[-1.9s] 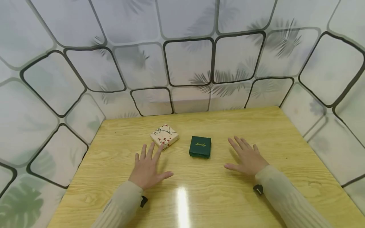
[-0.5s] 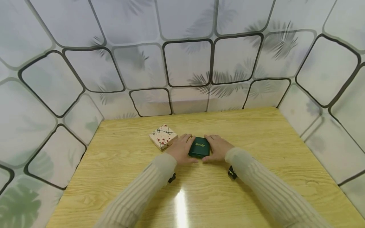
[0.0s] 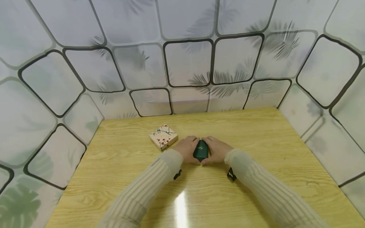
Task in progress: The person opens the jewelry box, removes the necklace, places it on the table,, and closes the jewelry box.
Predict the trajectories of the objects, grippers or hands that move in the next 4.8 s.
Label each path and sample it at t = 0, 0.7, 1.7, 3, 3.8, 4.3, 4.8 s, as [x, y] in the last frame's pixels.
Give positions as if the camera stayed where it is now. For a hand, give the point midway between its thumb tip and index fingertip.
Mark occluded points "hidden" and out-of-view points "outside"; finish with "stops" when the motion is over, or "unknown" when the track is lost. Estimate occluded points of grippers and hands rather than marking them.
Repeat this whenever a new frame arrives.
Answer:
left hand: [200, 150] [200, 152] [199, 154] [196, 153] [196, 156] stops

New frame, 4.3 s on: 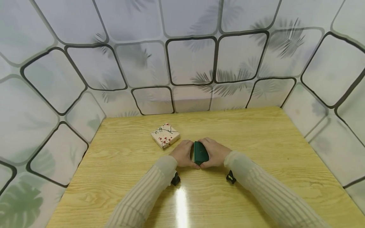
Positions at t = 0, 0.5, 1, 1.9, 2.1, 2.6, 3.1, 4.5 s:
green jewelry box lid: [202, 151] [203, 151] [202, 148] [202, 149] [204, 147] [213, 143] [230, 135] [247, 136]
jewelry box base with black lining: hidden hidden [196, 159] [194, 158] [196, 157] [201, 154] [201, 153] hidden
right hand: [198, 153] [198, 152] [199, 148] [198, 149] [200, 148] [209, 143] [226, 135] [246, 135]

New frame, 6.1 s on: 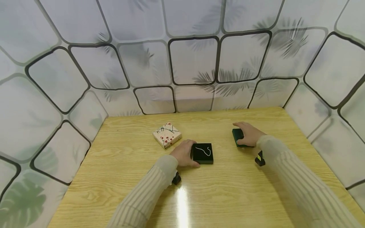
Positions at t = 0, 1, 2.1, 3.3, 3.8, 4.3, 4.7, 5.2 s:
right hand: [234, 132] [205, 147] [204, 151] [201, 152] [200, 153] [201, 155] stops

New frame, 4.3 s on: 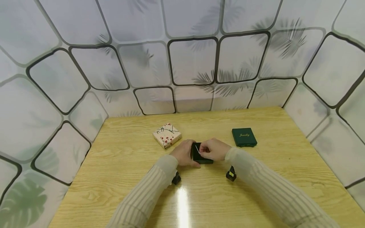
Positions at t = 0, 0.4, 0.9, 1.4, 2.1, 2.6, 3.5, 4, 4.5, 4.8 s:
thin silver necklace: [198, 151] [198, 151] [198, 153] [200, 156] [203, 157] stops
right hand: [201, 154] [201, 155] [200, 156] [201, 156] [205, 146] [204, 148] [202, 146] [202, 152] [202, 154] [202, 149]

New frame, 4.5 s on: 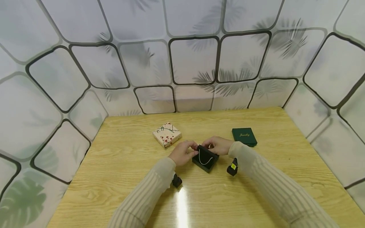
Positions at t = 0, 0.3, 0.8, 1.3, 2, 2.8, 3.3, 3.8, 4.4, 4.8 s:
thin silver necklace: [204, 161] [204, 161] [204, 160] [203, 157] [207, 155] [208, 150] [212, 142] [213, 136] [217, 134] [220, 132]
right hand: [203, 153] [202, 148] [202, 154] [202, 154] [203, 144] [202, 133] [208, 125] [212, 121] [219, 119] [223, 116]

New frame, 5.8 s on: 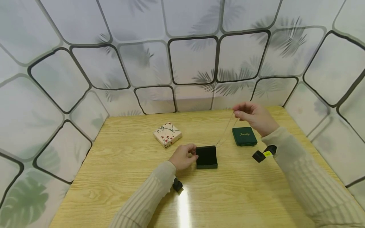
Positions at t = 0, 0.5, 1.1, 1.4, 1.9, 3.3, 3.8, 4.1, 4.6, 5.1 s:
thin silver necklace: [227, 130] [240, 131] [237, 137] [238, 147] [232, 152] [226, 149] [224, 152] stops
right hand: [232, 111] [238, 109] [238, 119] [237, 131] [237, 136] [226, 130] [221, 127] [219, 127] stops

